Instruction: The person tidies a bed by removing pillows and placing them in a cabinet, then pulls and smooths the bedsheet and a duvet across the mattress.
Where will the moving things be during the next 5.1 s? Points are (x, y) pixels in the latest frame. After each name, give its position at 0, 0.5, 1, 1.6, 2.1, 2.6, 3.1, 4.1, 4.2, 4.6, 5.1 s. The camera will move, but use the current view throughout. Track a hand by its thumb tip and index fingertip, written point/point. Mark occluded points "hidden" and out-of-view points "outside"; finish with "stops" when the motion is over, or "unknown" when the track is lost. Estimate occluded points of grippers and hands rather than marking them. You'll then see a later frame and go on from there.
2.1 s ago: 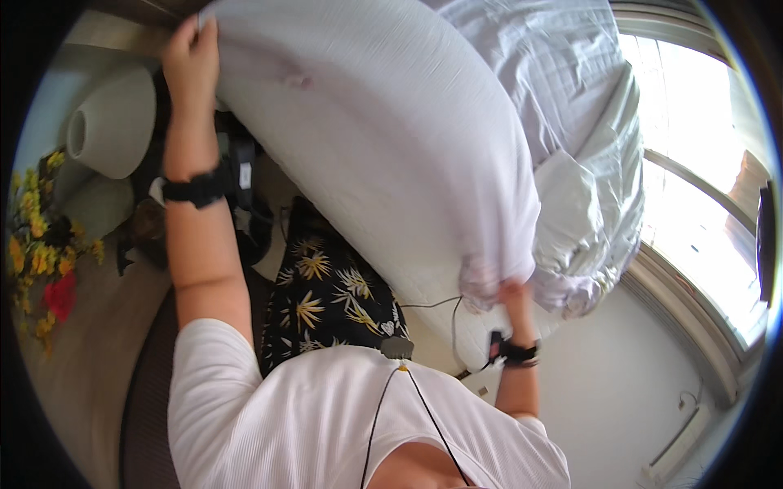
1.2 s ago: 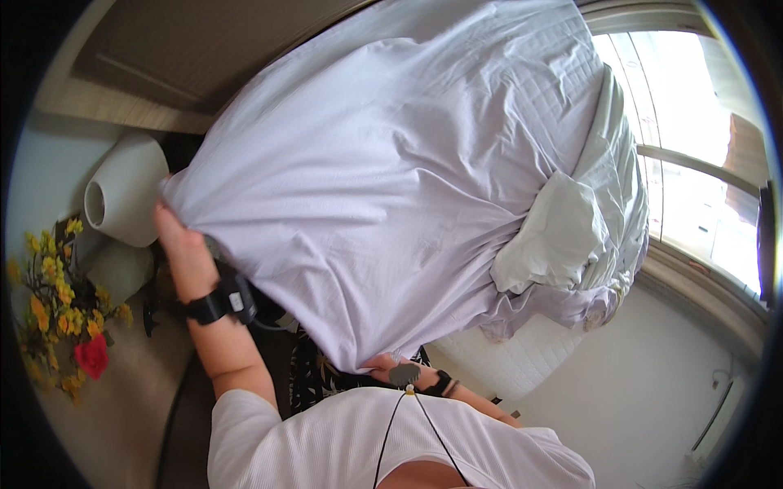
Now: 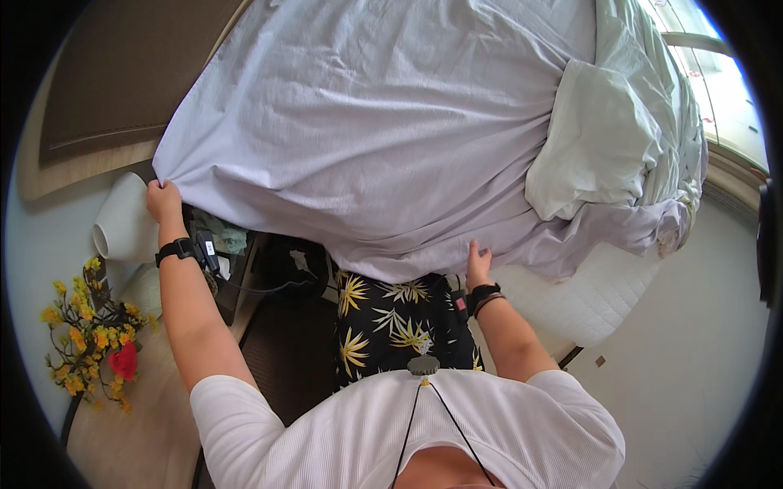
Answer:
lavender bedsheet: (416, 128) (408, 117) (412, 111) (441, 45) (457, 11) (464, 4) (435, 43) (376, 87) (381, 88) (384, 75) (376, 90)
left hand: (169, 180)/(163, 180) (196, 153)/(190, 146) (202, 141)/(198, 148) (205, 146)/(185, 145) outside outside outside (212, 163)/(201, 163) (222, 169)/(218, 173) (207, 151)/(230, 139) (210, 157)/(204, 150)
right hand: (472, 243)/(483, 249) (480, 296)/(481, 300) (488, 313)/(491, 320) (445, 91)/(464, 76) (441, 57)/(466, 45) (439, 66)/(464, 53) (446, 56)/(470, 42) (449, 81)/(468, 67) (436, 105)/(455, 87) unknown

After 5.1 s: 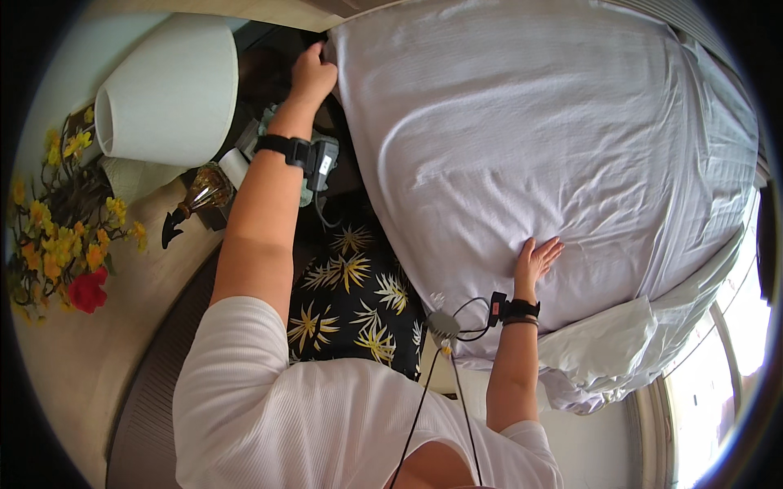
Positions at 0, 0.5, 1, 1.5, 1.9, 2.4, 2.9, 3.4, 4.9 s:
lavender bedsheet: (544, 183) (531, 200) (525, 239) (513, 281) (519, 335) (546, 320) (501, 386) (498, 357) (525, 388)
left hand: (331, 61)/(330, 43) (341, 45)/(315, 32) (441, 251)/(455, 225) (447, 268)/(469, 231) (482, 312)/(492, 292) (454, 423)/(457, 417) (426, 429)/(429, 425) (419, 396)/(418, 390) (445, 459)/(447, 456)
right hand: (533, 241)/(560, 241) (502, 267)/(526, 262) (481, 335)/(491, 351) (505, 372)/(500, 368) (460, 412)/(464, 408) (490, 414)/(491, 396) (469, 443)/(472, 436) (424, 424)/(421, 420) (512, 438)/(514, 433)

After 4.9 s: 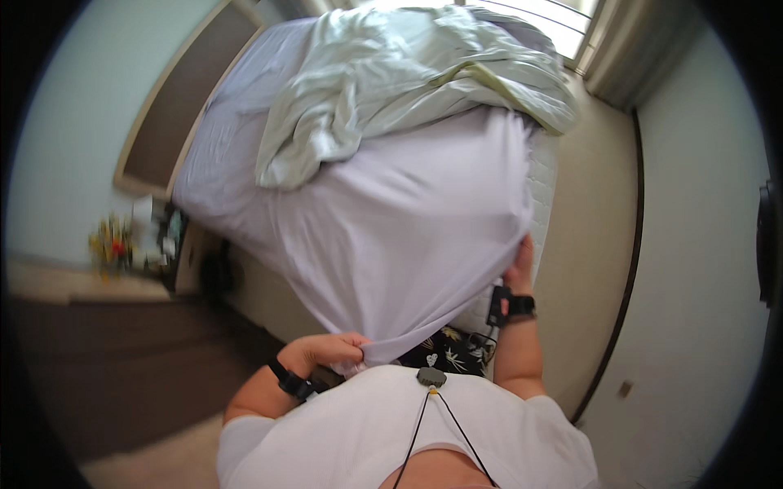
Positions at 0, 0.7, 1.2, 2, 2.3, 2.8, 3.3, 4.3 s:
lavender bedsheet: (373, 189) (409, 231) (409, 222) (408, 192) stops
pale green duvet: (391, 73) (391, 73) (391, 73) (391, 73) (391, 73) (391, 73) (439, 77) (339, 76)
left hand: (362, 364)/(383, 366) (444, 395)/(446, 393) (460, 384)/(462, 373) (420, 359)/(416, 353) (458, 344)/(453, 339) (558, 215)/(554, 220) (515, 136)/(515, 149) (541, 128)/(540, 148)
right hand: (522, 230)/(504, 220) (573, 339)/(571, 338) (579, 325)/(578, 329) (569, 350)/(568, 349) (608, 337)/(604, 337) (660, 303)/(655, 306) (649, 184)/(645, 188) (549, 37)/(549, 38)

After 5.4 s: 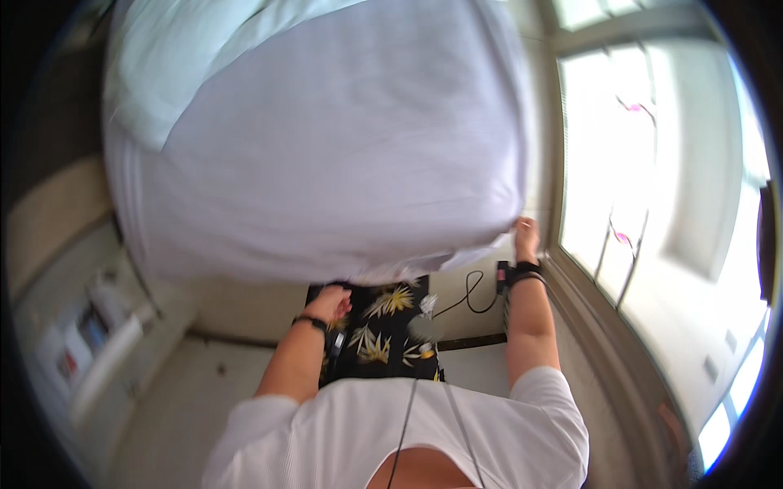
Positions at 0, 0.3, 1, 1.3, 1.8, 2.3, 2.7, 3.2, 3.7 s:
lavender bedsheet: (343, 147) (312, 172) (301, 123) (316, 97) stops
pale green duvet: (177, 49) (177, 49) (177, 49) (177, 49) (177, 49) (177, 49) (177, 49) outside outside
left hand: (350, 294)/(346, 299) (290, 276)/(301, 281) (262, 269)/(268, 279) (265, 274)/(268, 279) (355, 238)/(349, 237) (478, 173)/(471, 174) (475, 12)/(465, 29) outside (146, 46)/(120, 56)
right hand: (522, 219)/(519, 222) (485, 237)/(472, 243) (468, 242)/(467, 242) (456, 259)/(455, 253) (622, 352)/(624, 347) (683, 320)/(685, 316) (708, 177)/(709, 169) (688, 67)/(685, 60) (668, 37)/(664, 34)

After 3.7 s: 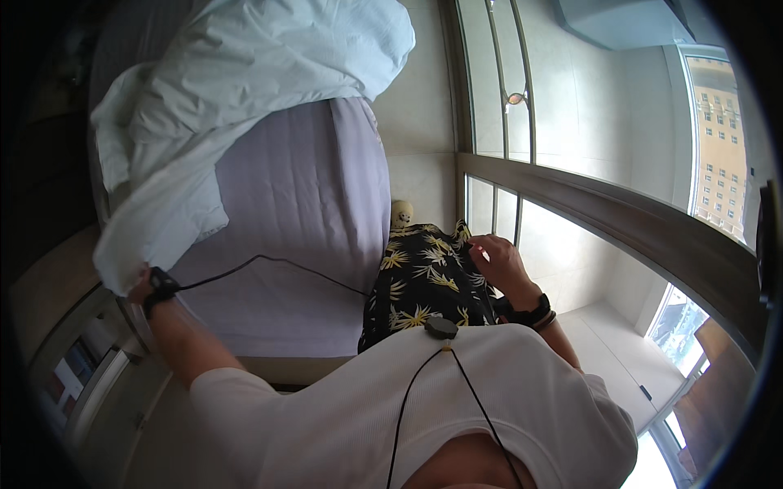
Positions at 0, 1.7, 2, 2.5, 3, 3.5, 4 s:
lavender bedsheet: (288, 196) (288, 196) (288, 196) (288, 196) (288, 196) outside outside
pale green duvet: (208, 98) (147, 156) (157, 159) stops
left hand: (150, 261)/(134, 261) (115, 223)/(120, 221) (293, 189)/(301, 192) (245, 110)/(247, 116) outside outside outside
right hand: (473, 248)/(472, 243) (400, 30)/(400, 33) (385, 51)/(390, 55) outside outside outside outside

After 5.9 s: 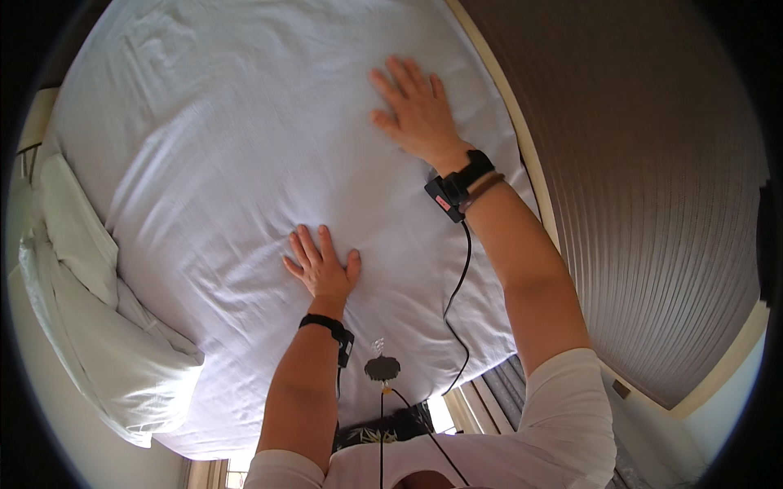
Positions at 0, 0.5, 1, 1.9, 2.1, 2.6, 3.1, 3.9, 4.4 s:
lavender bedsheet: (269, 208) (342, 240) (372, 293) (329, 337) (289, 368) (275, 382) (242, 393) (188, 400) (184, 403)
left hand: (351, 254)/(320, 228) (355, 244)/(318, 219) (358, 242)/(321, 218) (441, 391)/(440, 367) (421, 411)/(416, 395) (253, 425)/(238, 425) (227, 422)/(214, 425) (225, 441)/(211, 431) (209, 448)/(212, 448)
right hand: (392, 97)/(402, 62) (470, 236)/(490, 203) (522, 264)/(545, 245) (527, 303)/(551, 284) (435, 337)/(450, 316) (307, 377)/(295, 363) (250, 402)/(224, 384) (213, 417)/(209, 398) (203, 426)/(180, 410)

